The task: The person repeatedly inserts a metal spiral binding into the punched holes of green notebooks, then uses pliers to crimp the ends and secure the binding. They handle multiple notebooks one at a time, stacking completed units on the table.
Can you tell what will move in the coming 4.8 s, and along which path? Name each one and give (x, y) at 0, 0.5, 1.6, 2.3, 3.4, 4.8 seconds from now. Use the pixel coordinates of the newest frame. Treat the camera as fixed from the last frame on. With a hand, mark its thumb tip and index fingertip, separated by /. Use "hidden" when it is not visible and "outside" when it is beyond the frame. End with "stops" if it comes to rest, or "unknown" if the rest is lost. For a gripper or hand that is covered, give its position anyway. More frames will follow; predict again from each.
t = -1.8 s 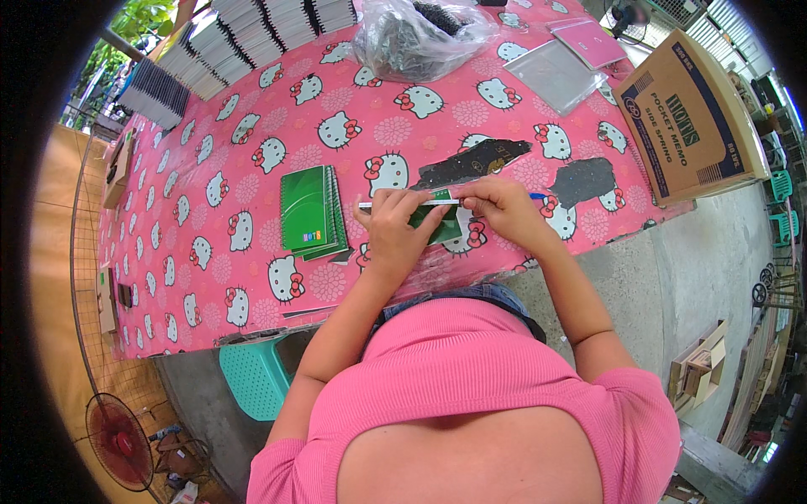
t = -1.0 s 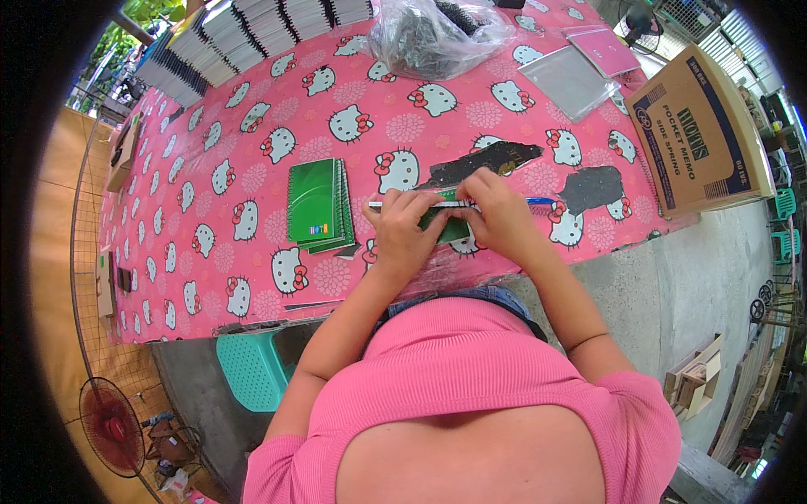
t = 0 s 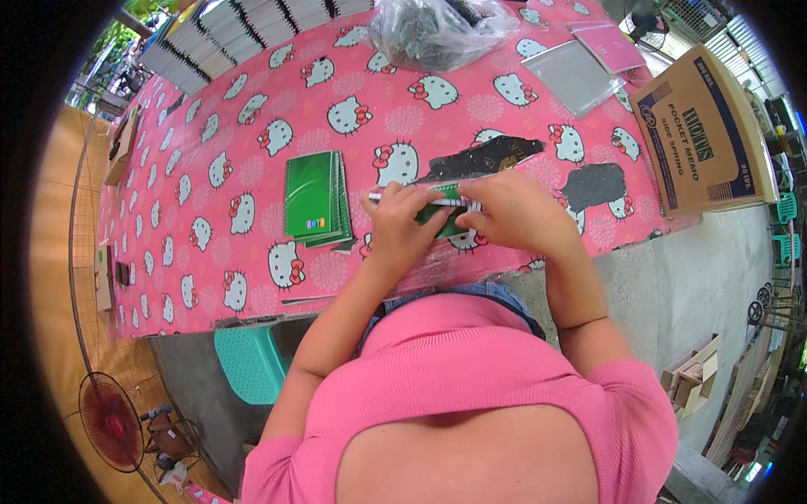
blue-handled pliers: (541, 198) (541, 198) (541, 198) (541, 198) (519, 206) (494, 184)
left hand: (444, 214)/(439, 198) (442, 212)/(436, 173) (409, 207)/(405, 186) (412, 201)/(404, 188) (430, 257)/(438, 243) (431, 258)/(445, 240)
right hand: (464, 225)/(470, 209) (453, 224)/(459, 210) (429, 228)/(437, 207) (517, 220)/(529, 191) (515, 217)/(518, 203) (495, 198)/(505, 174)

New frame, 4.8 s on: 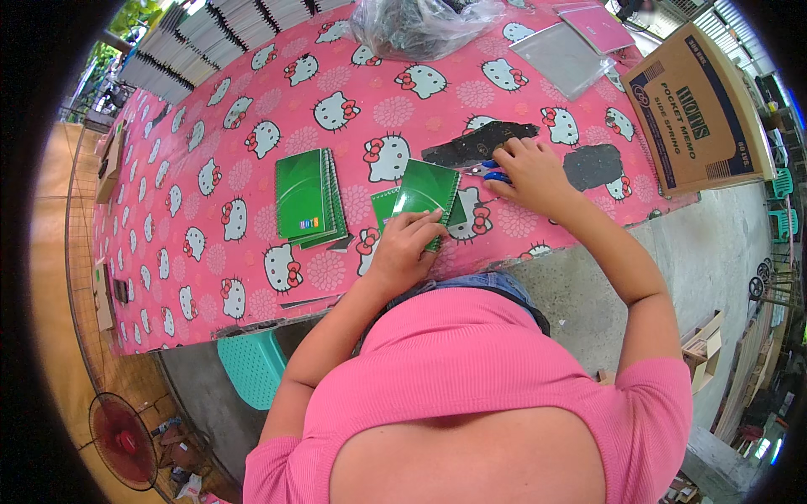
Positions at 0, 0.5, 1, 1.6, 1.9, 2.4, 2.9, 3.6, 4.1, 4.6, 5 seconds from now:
green spiral notebook: (426, 198) (427, 197) (428, 199) (310, 206) (308, 196) stops
blue-handled pliers: (489, 171) (490, 170) (498, 192) (539, 201) stops
left hand: (429, 250)/(442, 231) (431, 250)/(443, 232) (433, 250)/(446, 233) (305, 147)/(293, 129) (355, 146)/(325, 114) (438, 194)/(427, 162) (206, 255)/(188, 264) (144, 289)/(131, 301) (134, 266)/(120, 294) stops
right hand: (491, 185)/(499, 160) (494, 184)/(500, 158) (482, 180)/(496, 197) (464, 156)/(471, 139) (504, 36)/(509, 32) (482, 11)/(484, 1) (369, 126)/(364, 108) (214, 275)/(209, 266) (197, 289)/(190, 269) unknown

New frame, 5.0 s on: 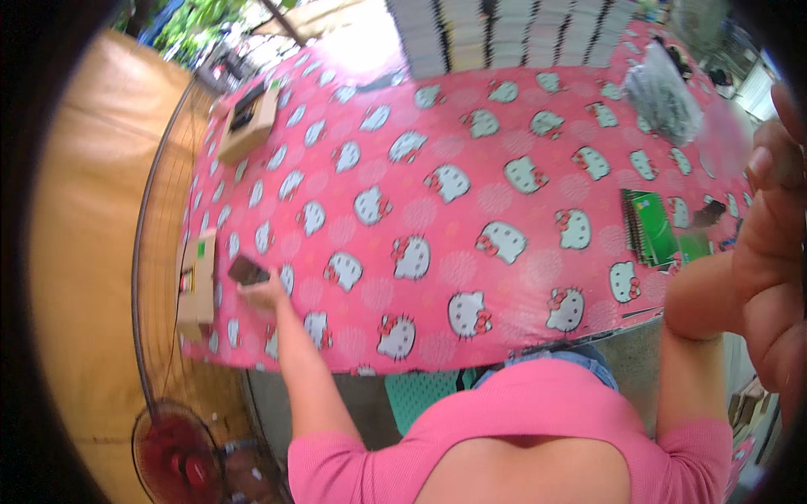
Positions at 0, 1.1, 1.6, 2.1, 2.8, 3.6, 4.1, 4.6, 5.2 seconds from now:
black smartphone: (250, 273) (159, 210) (151, 212) (152, 209) (155, 204) stops
left hand: (269, 266)/(237, 283) (209, 207)/(154, 239) (205, 210)/(146, 239) (207, 211)/(146, 239) (210, 207)/(154, 236) stops

